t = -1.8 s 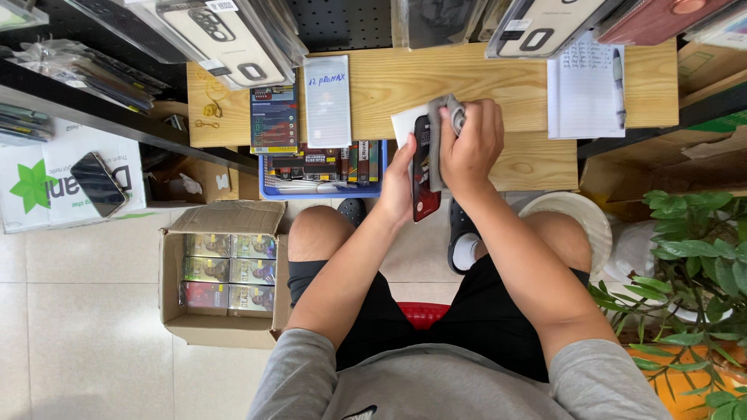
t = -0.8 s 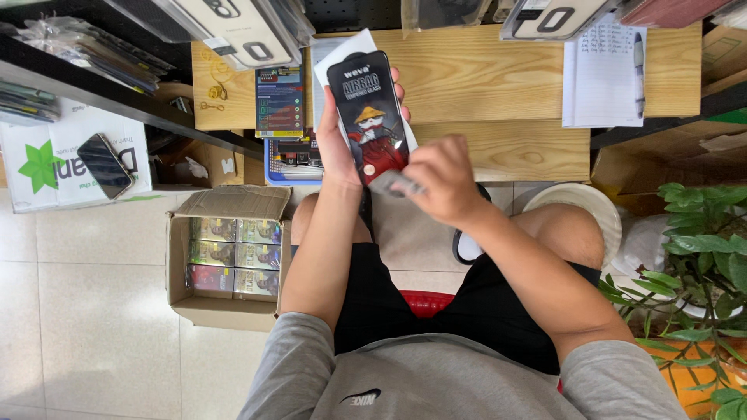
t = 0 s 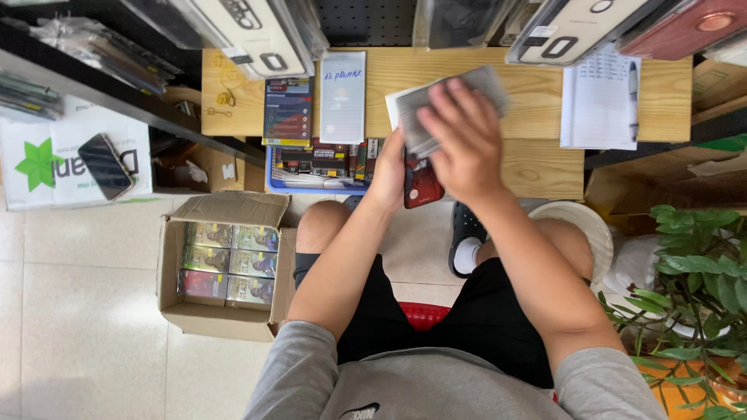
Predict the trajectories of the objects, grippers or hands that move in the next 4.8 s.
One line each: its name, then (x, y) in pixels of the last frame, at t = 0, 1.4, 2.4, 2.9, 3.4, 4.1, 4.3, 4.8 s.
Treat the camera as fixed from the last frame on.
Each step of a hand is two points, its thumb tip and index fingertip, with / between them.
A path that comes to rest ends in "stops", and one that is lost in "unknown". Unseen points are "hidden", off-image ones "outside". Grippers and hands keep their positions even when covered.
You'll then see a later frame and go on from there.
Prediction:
grey cleaning cloth: (449, 107) (407, 186) (442, 124) (399, 162) (470, 143) (491, 106) (504, 110) (489, 113)
screen protector with black and red print: (421, 169) (366, 120) (420, 164) (370, 106) (369, 117) (414, 134) (413, 135) (408, 136)
white sleeve marked 12 Pro Max: (394, 108) (341, 62) (403, 99) (338, 60) (335, 62) (396, 78) stops
left hand: (403, 117)/(419, 119) (320, 91)/(369, 71) (398, 118)/(431, 113) (332, 89)/(384, 65) (323, 96)/(378, 70) (380, 105)/(437, 94) (378, 107)/(436, 95) (371, 104)/(432, 92)
right hand: (430, 130)/(420, 112) (417, 185)/(407, 172) (412, 149)/(402, 131) (397, 182)/(380, 181) (493, 115)/(484, 117) (503, 101)/(500, 97) (532, 92)/(527, 79) (501, 104)/(525, 66)

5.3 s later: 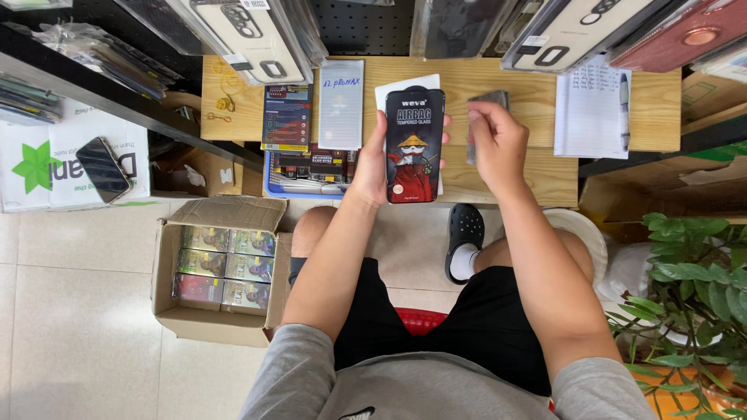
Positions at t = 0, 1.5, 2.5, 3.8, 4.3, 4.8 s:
screen protector with black and red print: (414, 145) (512, 130) (527, 129) (456, 134) hidden hidden
white sleeve marked 12 Pro Max: (397, 89) (414, 160) (438, 198) (444, 186) (428, 174) (403, 134)
left hand: (380, 104)/(436, 112) (415, 134)/(419, 142) (450, 181)/(445, 186) (441, 156)/(445, 153) (427, 140)/(429, 144) (380, 119)/(375, 112)
right hand: (474, 114)/(465, 108) (591, 98)/(525, 68) (606, 86)/(524, 69) (483, 104)/(438, 103) (446, 131)/(433, 130) (423, 163)/(427, 164)

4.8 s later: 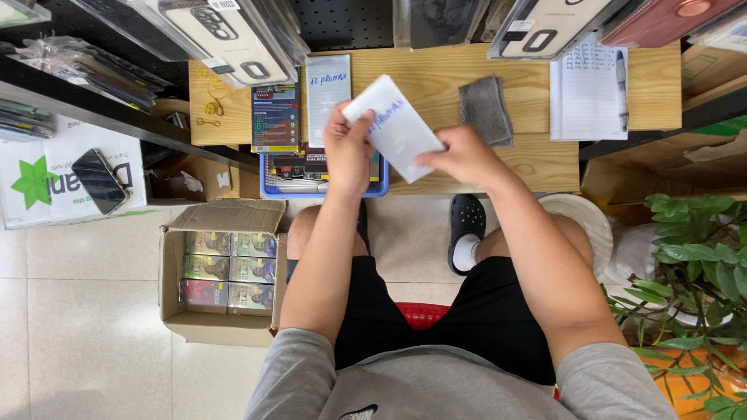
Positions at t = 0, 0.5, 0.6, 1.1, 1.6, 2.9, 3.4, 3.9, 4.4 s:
white sleeve marked 12 Pro Max: (393, 128) (420, 118) (420, 121) (421, 114) (419, 104) (406, 115) (427, 96) (419, 92) (426, 92)
left hand: (369, 114)/(363, 107) (416, 128)/(378, 126) (420, 132)/(379, 130) (377, 113)/(381, 109) (374, 114)/(375, 104) (371, 111)/(363, 106) (351, 108)/(352, 102) (337, 109)/(337, 103) (332, 127)/(324, 149)
right hand: (415, 157)/(420, 157) (425, 128)/(465, 102) (421, 130)/(469, 94) (454, 117)/(478, 71) (451, 117)/(495, 59) (445, 118)/(451, 107) (438, 124)/(427, 111) (423, 137)/(420, 128) (420, 143)/(420, 129)

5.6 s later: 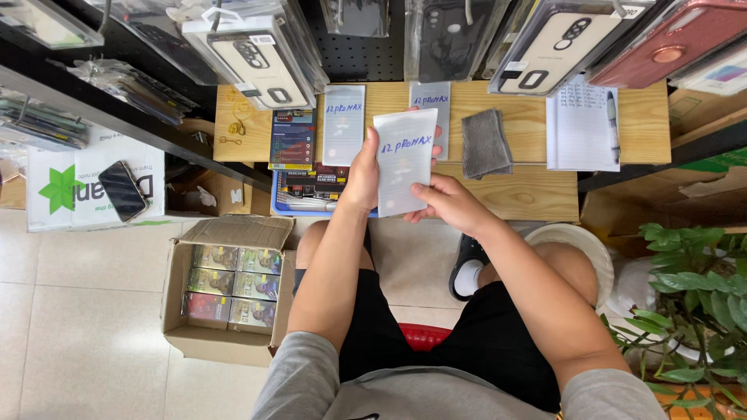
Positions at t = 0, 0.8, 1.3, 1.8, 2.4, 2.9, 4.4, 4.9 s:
white sleeve marked 12 Pro Max: (405, 162) (382, 158) (435, 198) (443, 216) (443, 220) (431, 244) (381, 209) (403, 229)
screen protector with black and red print: hidden (372, 99) (459, 158) (472, 148) (508, 142) (445, 180) (378, 144) (418, 172)
left hand: (371, 122)/(421, 111) (343, 113)/(404, 121) (442, 152)/(462, 164) (450, 196)/(474, 184) (446, 196)/(484, 201) (419, 152)/(455, 164) (342, 120)/(398, 119) (391, 142)/(428, 151)
right hand: (410, 185)/(402, 191) (409, 192)/(404, 192) (463, 150)/(464, 150) (508, 125)/(463, 112) (575, 98)/(527, 85) (493, 119)/(449, 110) (385, 231)/(364, 194) (428, 186)/(413, 141)

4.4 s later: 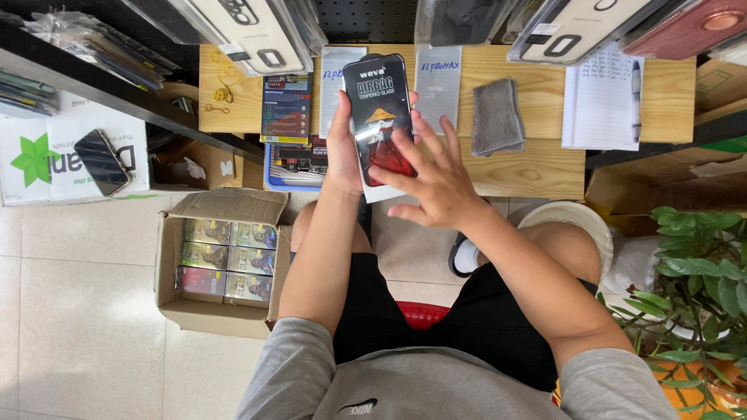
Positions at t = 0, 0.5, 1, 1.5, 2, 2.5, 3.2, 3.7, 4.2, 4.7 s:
white sleeve marked 12 Pro Max: (383, 191) (406, 213) (391, 206) (382, 201) (404, 216) (413, 212) (410, 211) (396, 194) (383, 190) (384, 181)
screen protector with black and red print: (381, 119) (424, 151) (409, 138) (396, 133) (426, 158) (426, 153) (417, 147) (389, 127) (358, 122) (361, 116)
left hand: (341, 91)/(404, 90) (395, 117)/(436, 127) (382, 111)/(423, 121) (357, 94)/(418, 106) (409, 118)/(449, 132) (406, 119)/(434, 113) (385, 112)/(440, 116) (356, 92)/(407, 96) (315, 94)/(371, 84) (324, 94)/(375, 80)
right hand: (388, 216)/(365, 175) (435, 167)/(420, 116) (399, 197)/(379, 154) (390, 215)/(366, 176) (433, 168)/(418, 109) (427, 156)/(423, 99) (451, 143)/(453, 86) (429, 188)/(411, 127) (410, 236)/(394, 173) (414, 224)/(398, 165)

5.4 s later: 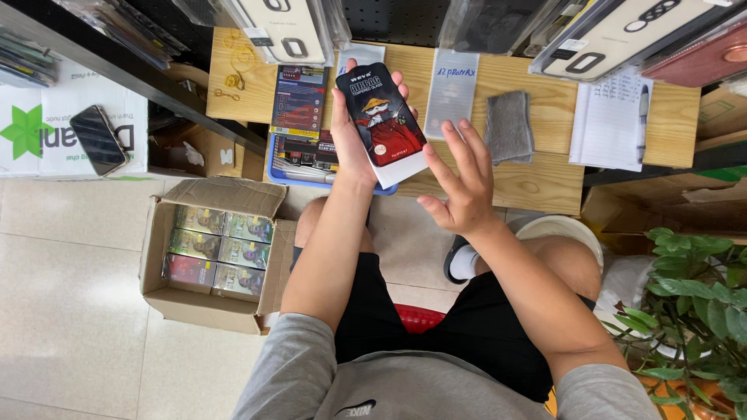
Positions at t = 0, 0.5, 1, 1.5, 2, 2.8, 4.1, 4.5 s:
white sleeve marked 12 Pro Max: (402, 170) (414, 170) (405, 171) (399, 172) (436, 188) (446, 143) (431, 151) (436, 151)
screen protector with black and red print: (379, 114) (397, 120) (385, 116) (406, 121) (455, 163) (461, 135) (494, 151) (493, 149)
left hand: (336, 88)/(353, 63) (352, 93)/(369, 74) (340, 88)/(359, 65) (376, 81)/(380, 62) (447, 130)/(461, 94) (469, 154)/(446, 88) (417, 111)/(439, 87) (422, 111)/(448, 88)
right hand: (425, 203)/(424, 148) (408, 213)/(395, 166) (427, 197)/(421, 152) (420, 211)/(401, 170) (467, 163)/(448, 120) (467, 148)/(468, 94) (553, 111)/(490, 85) (550, 108)/(490, 85)

